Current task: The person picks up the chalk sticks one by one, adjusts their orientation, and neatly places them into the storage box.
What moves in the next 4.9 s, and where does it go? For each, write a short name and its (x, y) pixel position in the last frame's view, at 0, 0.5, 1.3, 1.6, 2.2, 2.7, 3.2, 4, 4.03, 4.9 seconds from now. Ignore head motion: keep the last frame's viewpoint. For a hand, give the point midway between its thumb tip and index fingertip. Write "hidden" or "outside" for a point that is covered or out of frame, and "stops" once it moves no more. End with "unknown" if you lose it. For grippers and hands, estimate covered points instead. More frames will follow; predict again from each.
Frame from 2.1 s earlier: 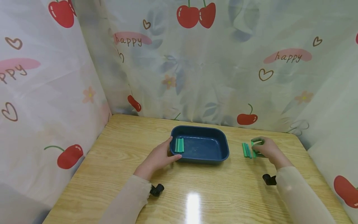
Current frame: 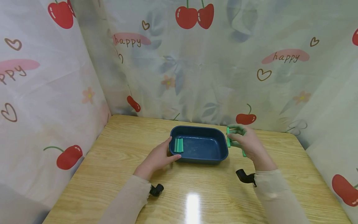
green chalk stick: (229, 138) (216, 136) (197, 136) (193, 137) (187, 141) (185, 143) stops
right hand: (226, 129) (215, 128) (196, 129) (192, 131) (187, 135) (185, 137) (185, 139) (186, 137) (187, 137) (192, 138)

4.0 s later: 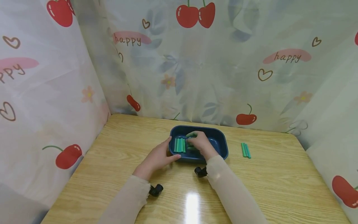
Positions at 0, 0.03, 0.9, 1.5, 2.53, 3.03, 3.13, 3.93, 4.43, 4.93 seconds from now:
right hand: (186, 137) (187, 137) (193, 138) (202, 136) (226, 135) (235, 137) (236, 137) (244, 138) (245, 140) (245, 143)

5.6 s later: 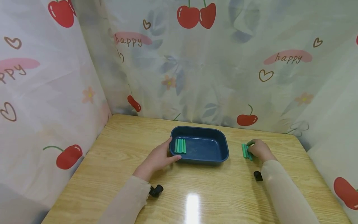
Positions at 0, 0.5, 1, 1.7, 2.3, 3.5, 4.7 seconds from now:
green chalk stick: (250, 154) (253, 155) (252, 153) (249, 147) (243, 141) (218, 131) (196, 136)
right hand: (246, 146) (248, 149) (248, 146) (245, 139) (239, 133) (216, 124) (195, 131)

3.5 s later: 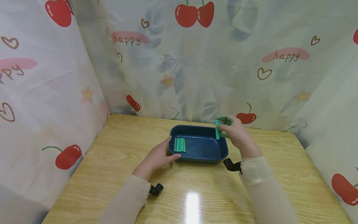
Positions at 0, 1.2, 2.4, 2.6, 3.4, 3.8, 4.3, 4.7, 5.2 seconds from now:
green chalk stick: (217, 129) (195, 135) (189, 143) (189, 144) stops
right hand: (215, 122) (194, 129) (188, 137) (188, 138) (189, 135) (190, 134) (193, 135) (197, 135) (206, 135)

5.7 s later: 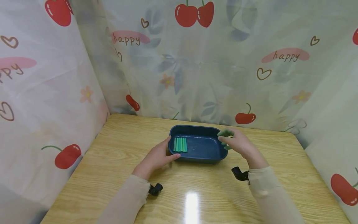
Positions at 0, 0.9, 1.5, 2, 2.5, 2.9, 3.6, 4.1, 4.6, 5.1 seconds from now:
right hand: (216, 136) (237, 136) (241, 139) (243, 141) (242, 141) (241, 143) (242, 145) (242, 145) (239, 142) (234, 138)

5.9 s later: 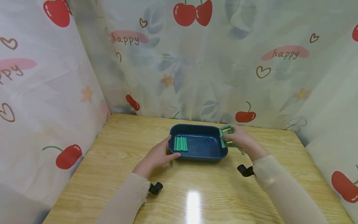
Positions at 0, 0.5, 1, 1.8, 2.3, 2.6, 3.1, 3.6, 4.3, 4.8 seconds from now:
green chalk stick: (222, 139) (210, 137) (202, 137) (194, 139) (192, 142) (191, 142) (188, 144) stops
right hand: (219, 133) (208, 131) (200, 132) (193, 134) (191, 136) (190, 137) (190, 138) (192, 136) (199, 137) (208, 137)

